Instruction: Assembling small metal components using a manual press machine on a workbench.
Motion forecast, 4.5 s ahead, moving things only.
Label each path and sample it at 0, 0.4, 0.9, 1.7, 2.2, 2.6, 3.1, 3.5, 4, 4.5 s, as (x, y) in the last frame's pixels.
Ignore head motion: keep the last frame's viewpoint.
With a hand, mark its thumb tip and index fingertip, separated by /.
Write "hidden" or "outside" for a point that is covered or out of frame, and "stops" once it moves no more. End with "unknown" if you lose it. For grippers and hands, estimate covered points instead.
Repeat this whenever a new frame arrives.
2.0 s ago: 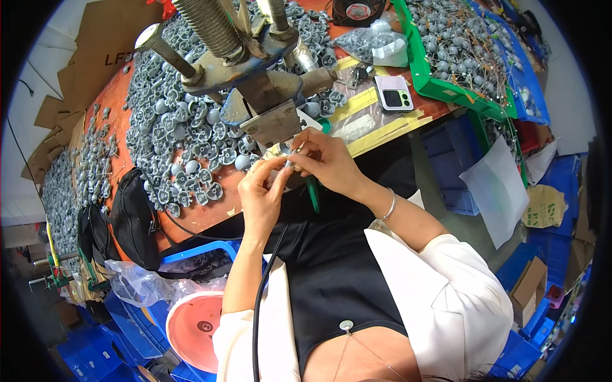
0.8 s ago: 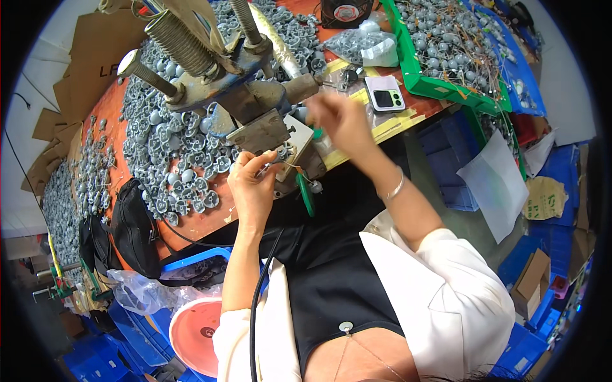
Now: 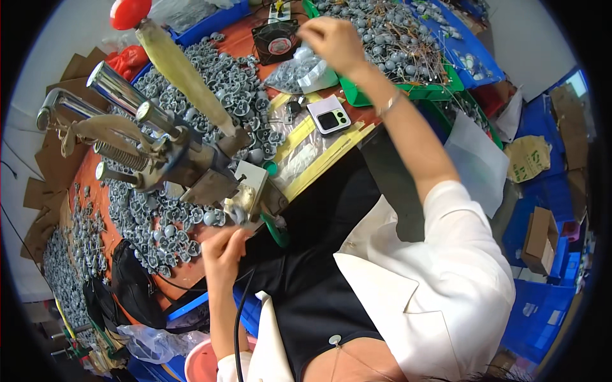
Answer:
wire with gray ball: hidden hidden hidden (321, 93) (255, 201) (261, 231) (259, 226) (240, 239) (228, 228) (242, 235)
gray plastic cap: hidden hidden hidden (164, 220) (237, 204) stops
gray plastic cap: hidden hidden hidden hidden hidden hidden hidden (147, 230) (210, 228) (239, 235)
left hand: (236, 229)/(242, 239) (73, 260)/(69, 264) (182, 250)/(168, 239) (158, 233)/(153, 215) (238, 209)/(230, 206) (161, 248)/(157, 243) (156, 248)/(150, 244) (152, 230)/(149, 230) (204, 234)/(201, 220) (237, 242)/(233, 234)
right hand: (308, 39)/(310, 35) (343, 16)/(351, 20) outside (408, 48)/(389, 67) (285, 223)/(294, 223) (281, 229)/(286, 229) (272, 224)/(274, 227) (247, 239)/(249, 239) (232, 229)/(240, 229) (238, 223)/(241, 232)

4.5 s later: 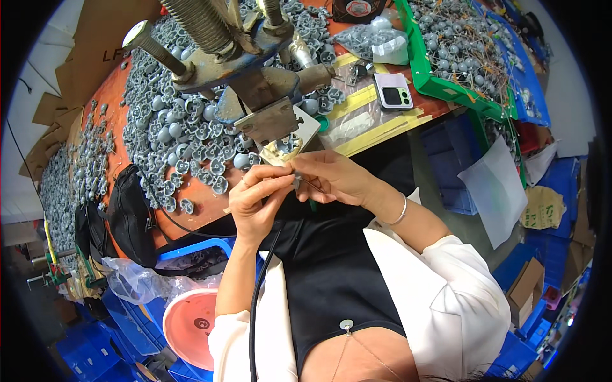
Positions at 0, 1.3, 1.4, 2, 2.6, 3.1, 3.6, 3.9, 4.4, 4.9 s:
press lever with red knob: (299, 50) (292, 15) (288, 0) (290, 17) stops
wire with gray ball: (298, 180) (307, 159) (306, 156) (293, 160) hidden hidden hidden hidden hidden hidden
wire with gray ball: hidden hidden hidden hidden hidden hidden hidden (409, 108) (353, 159) (284, 167)
gray plastic cap: (285, 147) (290, 145) (288, 145) (273, 151) hidden hidden hidden hidden hidden hidden
gray plastic cap: (295, 179) (293, 141) (291, 141) (282, 145) hidden hidden hidden hidden hidden hidden
gray plastic cap: hidden hidden hidden hidden hidden (185, 175) (252, 157) (282, 147) stops
left hand: (288, 187)/(289, 176) (289, 157)/(284, 142) (289, 158)/(283, 142) (293, 166)/(289, 170) (145, 173)/(133, 166) (194, 173)/(188, 167) (276, 148)/(262, 142) (297, 152)/(276, 140) (162, 172)/(156, 168) (251, 164)/(243, 149)
right hand: (299, 164)/(297, 177) (290, 7)/(280, 9) outside outside outside/(473, 7) outside unknown

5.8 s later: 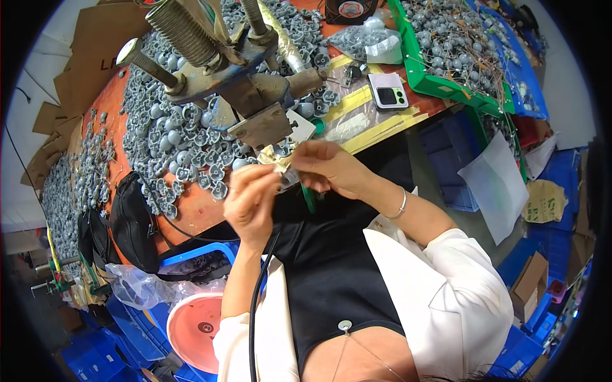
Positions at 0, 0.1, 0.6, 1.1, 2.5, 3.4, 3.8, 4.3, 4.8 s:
wire with gray ball: (296, 167) (330, 167) (302, 150) (295, 155) (323, 154) (94, 166) hidden hidden hidden
wire with gray ball: hidden hidden hidden hidden hidden (456, 5) (448, 70) (420, 101) (392, 100)
gray plastic cap: (285, 173) (248, 167) hidden hidden hidden hidden hidden hidden hidden
gray plastic cap: hidden hidden hidden (278, 151) (289, 145) hidden hidden hidden hidden
gray plastic cap: hidden hidden hidden hidden hidden hidden hidden (166, 165) (246, 160)
left hand: (276, 182)/(278, 173) (235, 176)/(236, 170) (220, 176)/(211, 167) (277, 164)/(269, 155) (277, 162)/(286, 145) (84, 188)/(89, 175) (147, 185)/(141, 179) (174, 162)/(169, 160) (257, 176)/(257, 162)
right hand: (298, 160)/(299, 170) (305, 144)/(305, 153) (304, 146)/(299, 149) (292, 158)/(296, 153) (429, 2)/(442, 8) outside/(451, 0) (457, 58)/(446, 30) (434, 73)/(417, 45) (401, 89)/(381, 83)

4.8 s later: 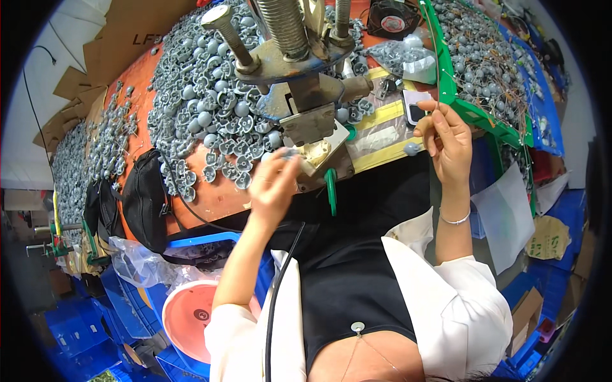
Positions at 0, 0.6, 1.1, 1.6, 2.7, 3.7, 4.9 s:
press lever with red knob: (348, 66) (348, 66) (348, 66) (348, 66) (348, 66) (348, 66) outside
wire with gray ball: (430, 119) (423, 119) (431, 126) (415, 136) (328, 171) (330, 169) (349, 166)
gray plastic cap: (290, 154) (318, 151) (316, 154) (321, 149) (321, 149) (321, 149) (332, 150)
gray plastic cap: hidden hidden hidden hidden (286, 154) (322, 168) (330, 147)
left hand: (293, 171)/(297, 157) (319, 161)/(313, 148) (317, 164)/(312, 152) (253, 128)/(247, 125) (284, 163)/(280, 151) (330, 178)/(325, 163) (327, 160)/(323, 149)
right hand: (439, 111)/(422, 102) (427, 120)/(411, 127) (437, 126)/(420, 136) (420, 148)/(401, 141) (340, 179)/(349, 180) (330, 166)/(331, 158) (400, 53)/(388, 19)

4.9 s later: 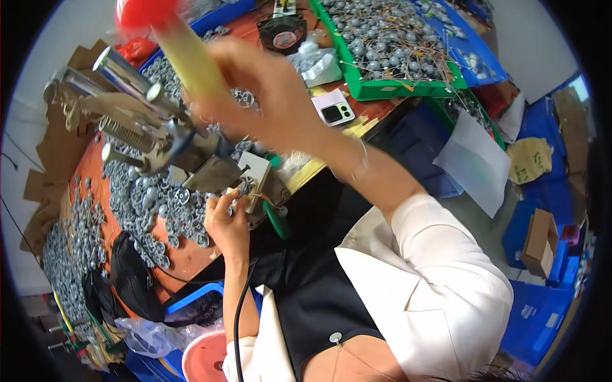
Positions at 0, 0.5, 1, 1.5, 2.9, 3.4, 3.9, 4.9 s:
press lever with red knob: (191, 62) (222, 113) stops
wire with gray ball: (265, 198) (261, 229) hidden hidden hidden hidden hidden hidden
wire with gray ball: hidden hidden outside (328, 63) (282, 199) (271, 209) (281, 214) (269, 215)
gray plastic cap: hidden hidden hidden hidden hidden (154, 224) (191, 207) (237, 194)
left hand: (244, 200)/(236, 192) (262, 235)/(266, 245) (138, 250)/(118, 246) (168, 248)/(144, 252) (205, 219)/(167, 207) (157, 222)/(150, 221) (185, 207)/(184, 198) (239, 199)/(221, 189)
right hand: (198, 114)/(196, 80) (368, 38)/(386, 39) outside (327, 36)/(321, 37) (301, 177)/(304, 196) (269, 206)/(263, 208) (278, 205)/(272, 207) (269, 210)/(265, 212)

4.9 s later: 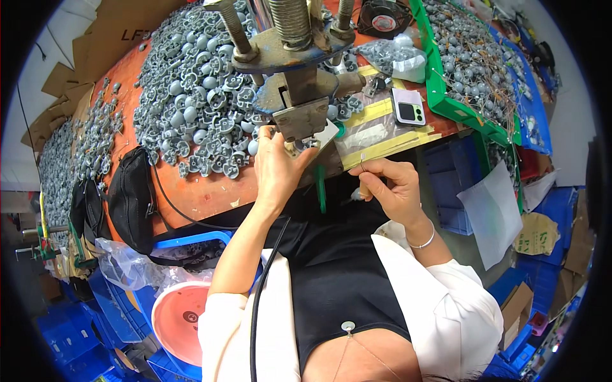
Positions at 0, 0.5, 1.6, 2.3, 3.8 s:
wire with gray ball: (361, 179) (366, 182) (355, 179) (323, 164) (318, 154)
gray plastic cap: hidden hidden hidden (292, 147) (308, 152)
left hand: (310, 150)/(293, 132) (243, 94)/(241, 86) (246, 96)/(244, 83) (292, 159)/(285, 139) (307, 163)/(301, 154)
right hand: (365, 173)/(357, 174) (372, 178)/(367, 181) (359, 189)/(361, 193) (328, 169)/(339, 173) (320, 157)/(320, 151)

